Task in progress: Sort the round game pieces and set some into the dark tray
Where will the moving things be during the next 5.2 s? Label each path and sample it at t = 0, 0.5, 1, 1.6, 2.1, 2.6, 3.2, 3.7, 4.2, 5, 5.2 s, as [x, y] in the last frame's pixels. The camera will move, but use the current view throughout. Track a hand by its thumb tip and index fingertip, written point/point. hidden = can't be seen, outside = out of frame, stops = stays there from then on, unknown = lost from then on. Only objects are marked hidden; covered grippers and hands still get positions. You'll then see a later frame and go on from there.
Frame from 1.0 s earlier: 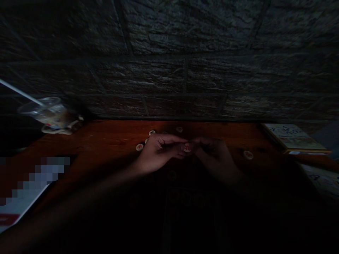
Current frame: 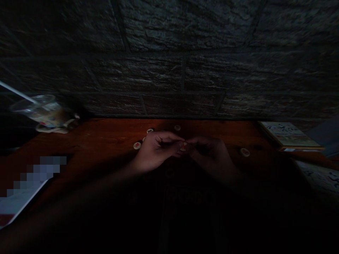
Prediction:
left hand: [185, 146]/[186, 143] [186, 154]/[189, 144] [185, 147]/[187, 141] [186, 153]/[189, 142] [183, 145]/[187, 140] [186, 154]/[190, 141] [183, 146]/[189, 140] [187, 150]/[188, 137] [186, 147]/[190, 141] [187, 149]/[188, 140] [185, 145]/[187, 139]

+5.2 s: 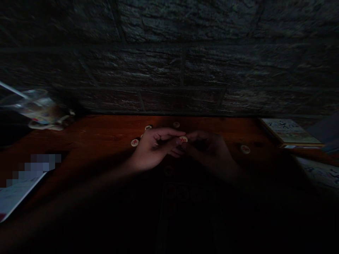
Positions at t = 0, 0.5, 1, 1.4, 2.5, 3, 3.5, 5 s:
left hand: [185, 141]/[187, 135] [184, 142]/[188, 137] [188, 148]/[188, 138] [185, 144]/[188, 138] [184, 141]/[188, 138] [184, 148]/[190, 139] [188, 147]/[187, 136] [187, 146]/[188, 134]
right hand: [181, 144]/[181, 142] [181, 144]/[183, 146] [182, 142]/[183, 146] [182, 144]/[182, 145] [181, 144]/[182, 144] [182, 143]/[184, 147] [185, 138]/[184, 140] [186, 138]/[185, 143]

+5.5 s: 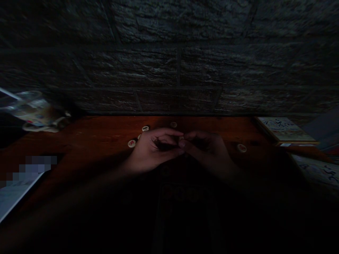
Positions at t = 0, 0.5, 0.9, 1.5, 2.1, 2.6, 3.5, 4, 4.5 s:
right hand: [176, 144]/[180, 144] [186, 137]/[184, 149] [179, 142]/[181, 151] [180, 141]/[180, 147] stops

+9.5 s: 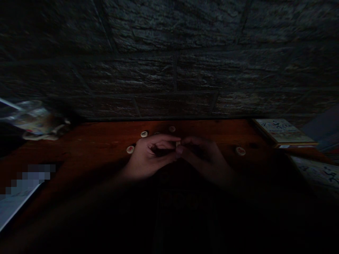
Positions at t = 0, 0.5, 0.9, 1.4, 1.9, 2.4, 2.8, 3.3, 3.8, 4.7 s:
left hand: [181, 156]/[182, 141] [181, 156]/[183, 141] [182, 157]/[183, 141] [180, 157]/[183, 140] [181, 156]/[183, 140] [180, 156]/[182, 141] [181, 156]/[182, 141] [179, 148]/[181, 141] stops
right hand: [176, 149]/[176, 153] [177, 149]/[177, 153] [176, 149]/[176, 153] [177, 148]/[176, 151] [177, 148]/[176, 153] [176, 149]/[176, 153] [176, 151]/[178, 153] [174, 156]/[176, 148] [176, 153]/[173, 140] [179, 145]/[178, 152]

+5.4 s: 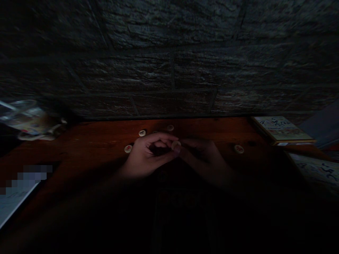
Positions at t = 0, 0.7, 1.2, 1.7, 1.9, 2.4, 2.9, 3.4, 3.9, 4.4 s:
left hand: [180, 153]/[180, 141] [178, 146]/[177, 142] [177, 147]/[178, 147] [177, 152]/[179, 140] [178, 150]/[179, 141] [176, 148]/[179, 144] [179, 158]/[179, 147] [176, 145]/[178, 140] [175, 145]/[178, 141] [177, 155]/[181, 145]
right hand: [175, 149]/[171, 154] [177, 146]/[168, 145] [176, 146]/[173, 144] [176, 146]/[175, 142] [177, 146]/[173, 143] [176, 146]/[174, 148] [172, 152]/[176, 149] [176, 148]/[169, 146] [177, 145]/[171, 147] [173, 149]/[175, 151]

